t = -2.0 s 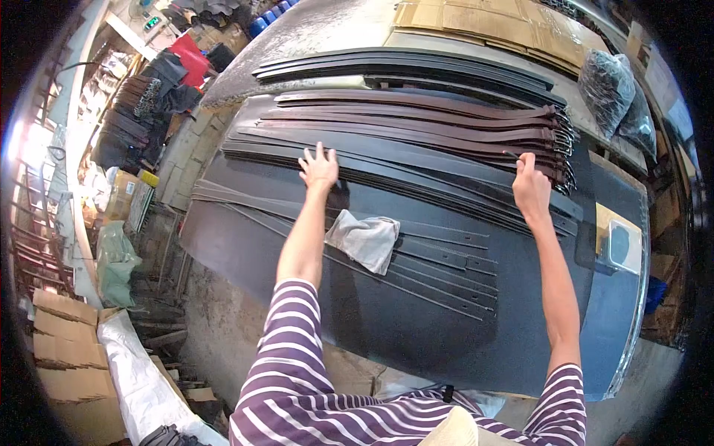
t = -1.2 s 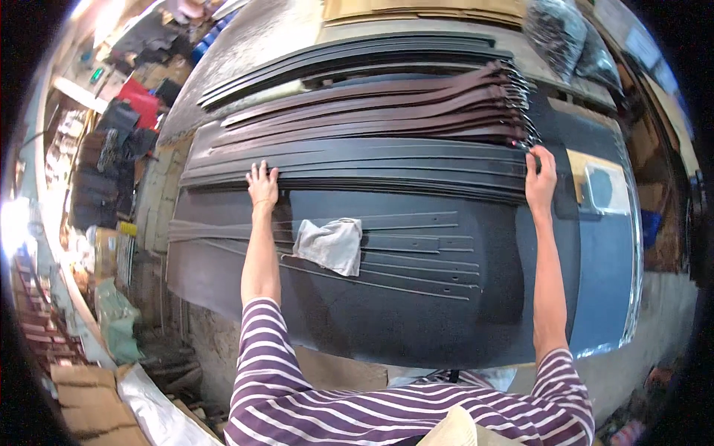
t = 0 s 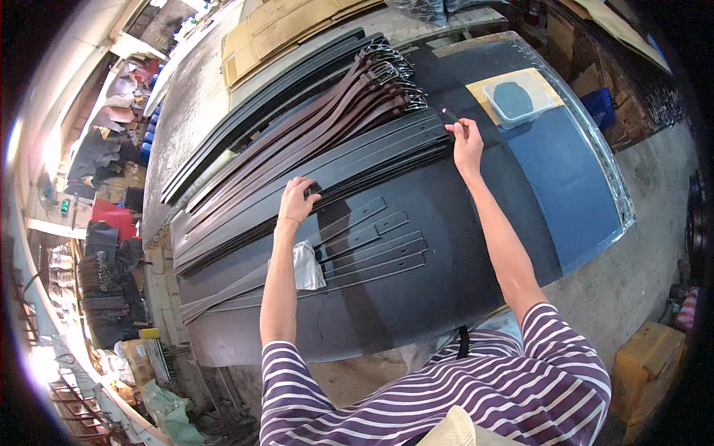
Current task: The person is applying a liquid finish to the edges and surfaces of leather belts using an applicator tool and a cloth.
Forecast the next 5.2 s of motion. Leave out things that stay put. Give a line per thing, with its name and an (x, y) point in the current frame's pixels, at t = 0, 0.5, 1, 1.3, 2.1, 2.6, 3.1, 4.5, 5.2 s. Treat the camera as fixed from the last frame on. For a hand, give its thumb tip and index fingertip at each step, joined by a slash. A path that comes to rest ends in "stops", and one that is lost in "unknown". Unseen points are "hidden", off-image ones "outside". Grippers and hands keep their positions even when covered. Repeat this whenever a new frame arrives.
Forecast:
grey cloth rag: (307, 266) (307, 266) (416, 263) (589, 288) (558, 237) (574, 224) (536, 239) stops
thin green applicator stick with glowing tip: (451, 115) (507, 156) (604, 250) (639, 291) (615, 323) (612, 328) (568, 244) (547, 231) (540, 243)
black stitched leather belt: (312, 291) (312, 291) (312, 291) (312, 291) (312, 291) (312, 291) (312, 291) (309, 345) (339, 317)
left hand: (318, 197)/(312, 182) (299, 216)/(275, 201) (406, 266)/(394, 246) (582, 269)/(590, 261) (562, 243)/(565, 226) (569, 203)/(565, 190) (314, 288)/(296, 279) (377, 308)/(376, 299) (422, 286)/(419, 278)
right hand: (457, 122)/(457, 121) (511, 166)/(509, 162) (603, 259)/(602, 254) (633, 300)/(634, 293) (611, 329)/(611, 327) (608, 333)/(607, 329) (567, 257)/(566, 248) (546, 243)/(543, 236) (538, 257)/(536, 250)

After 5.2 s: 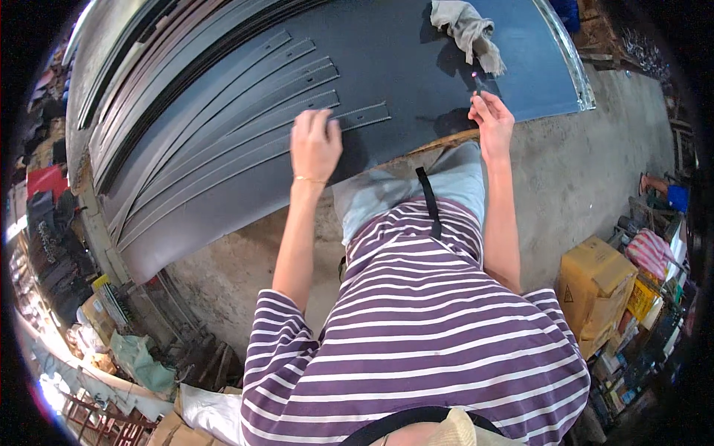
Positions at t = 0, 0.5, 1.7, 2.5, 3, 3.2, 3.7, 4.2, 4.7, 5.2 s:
thin green applicator stick with glowing tip: (477, 84) (468, 86) (392, 105) (408, 80) (405, 79) (402, 82) (396, 99) (398, 100) stops
black stitched leather belt: (240, 167) (252, 162) (279, 138) (282, 131) (283, 134) (283, 135) (277, 144) stops
left hand: (334, 121)/(329, 111) (384, 105)/(378, 104) (380, 119)/(377, 116) (389, 111)/(377, 104) (383, 109)/(380, 109) (380, 113)/(377, 112) (328, 131)/(315, 133) (330, 129)/(317, 132) unknown
right hand: (476, 97)/(474, 91) (468, 99)/(466, 94) (402, 103)/(400, 97) (422, 84)/(419, 77) (419, 83)/(417, 77) (416, 85)/(414, 79) (409, 99)/(406, 93) (411, 98)/(407, 94) unknown

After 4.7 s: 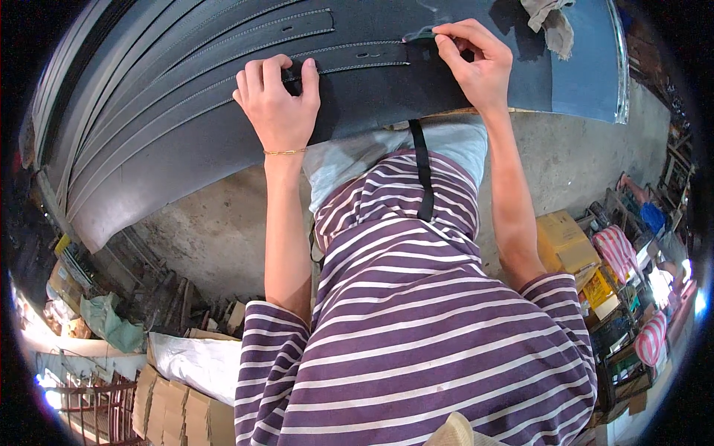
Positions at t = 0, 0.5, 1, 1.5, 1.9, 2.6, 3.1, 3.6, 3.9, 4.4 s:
grey cloth rag: (550, 22) (550, 22) (550, 22) (547, 26) outside (518, 92) (249, 56) (256, 56) (257, 54) (376, 40)
thin green applicator stick with glowing tip: (421, 35) (424, 33) (451, 7) (558, 113) (558, 115) (584, 124) (418, 21) (417, 40) (419, 40) hidden

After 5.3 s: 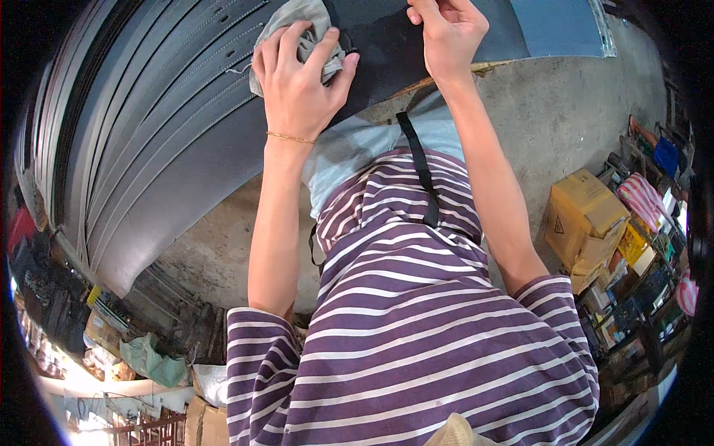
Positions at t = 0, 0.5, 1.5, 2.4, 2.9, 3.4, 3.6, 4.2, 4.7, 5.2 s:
grey cloth rag: (297, 36) (255, 60) (255, 60) (255, 60) (300, 46) (212, 61) (222, 80) stops
thin green applicator stick with glowing tip: hidden hidden (368, 42) (368, 38) (393, 6) (397, 1) outside (392, 2) (392, 6) (393, 11)
left hand: (345, 55)/(341, 33) (364, 52)/(354, 42) (349, 59)/(347, 56) (343, 60)/(336, 54) (364, 81)/(358, 40) (272, 59)/(263, 38) (362, 54)/(357, 39) (350, 59)/(349, 53) (357, 52)/(357, 43) (356, 56)/(353, 49)
right hand: outside outside (385, 40)/(380, 33) (387, 36)/(380, 30) (414, 11)/(412, 6) (418, 9)/(417, 4) (419, 7)/(417, 1) (411, 9)/(409, 4) (421, 7)/(418, 1) (414, 12)/(410, 6)

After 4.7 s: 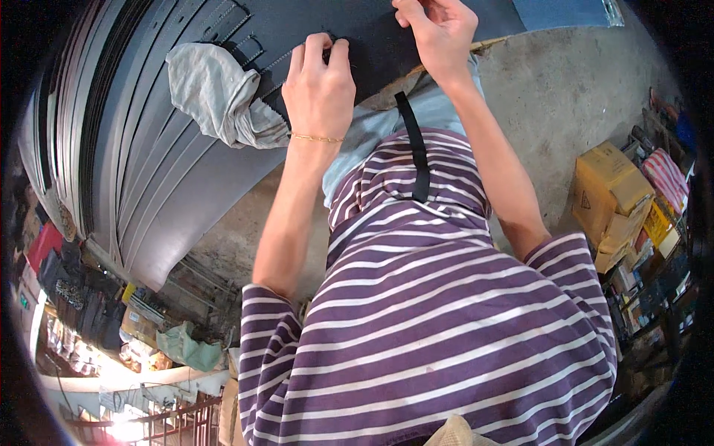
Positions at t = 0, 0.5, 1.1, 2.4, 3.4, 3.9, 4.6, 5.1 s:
thin green applicator stick with glowing tip: outside (369, 4) (362, 13) (360, 14) (341, 45) (340, 49) (338, 50) (355, 4)
left hand: (343, 50)/(341, 42) (342, 54)/(339, 48) (343, 63)/(333, 61) (334, 60)/(329, 55) (333, 70)/(327, 66) (333, 71)/(328, 66) (330, 68)/(327, 67) (239, 108)/(212, 95)
right hand: outside (391, 2)/outside (385, 16)/(379, 8) (379, 15)/(372, 9) (359, 43)/(353, 33) (358, 46)/(354, 37) (357, 43)/(351, 35) (381, 10)/outside

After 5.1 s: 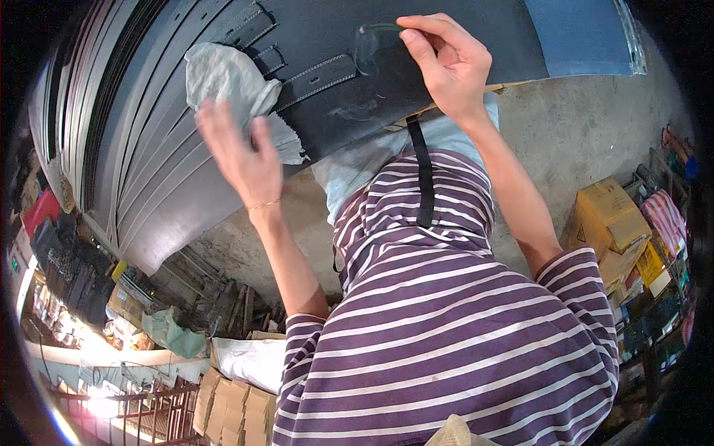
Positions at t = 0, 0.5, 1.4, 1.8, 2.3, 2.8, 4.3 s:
grey cloth rag: (236, 95) (302, 62) (252, 109) (254, 103) (252, 100) (304, 68) (338, 44)
thin green applicator stick with glowing tip: (382, 27) (395, 21) (386, 52) (384, 52) (379, 55) hidden (534, 62)
left hand: (253, 116)/(227, 99) (287, 92)/(285, 80) (257, 99)/(249, 76) (262, 96)/(252, 78) (260, 98)/(249, 76) (319, 89)/(312, 61) (363, 82)/(347, 57)
right hand: (407, 36)/(399, 21) (429, 20)/(426, 14) (405, 47)/(400, 45) (403, 46)/(398, 43) (396, 48)/(393, 44) (423, 12)/(418, 3) (530, 76)/(532, 70)

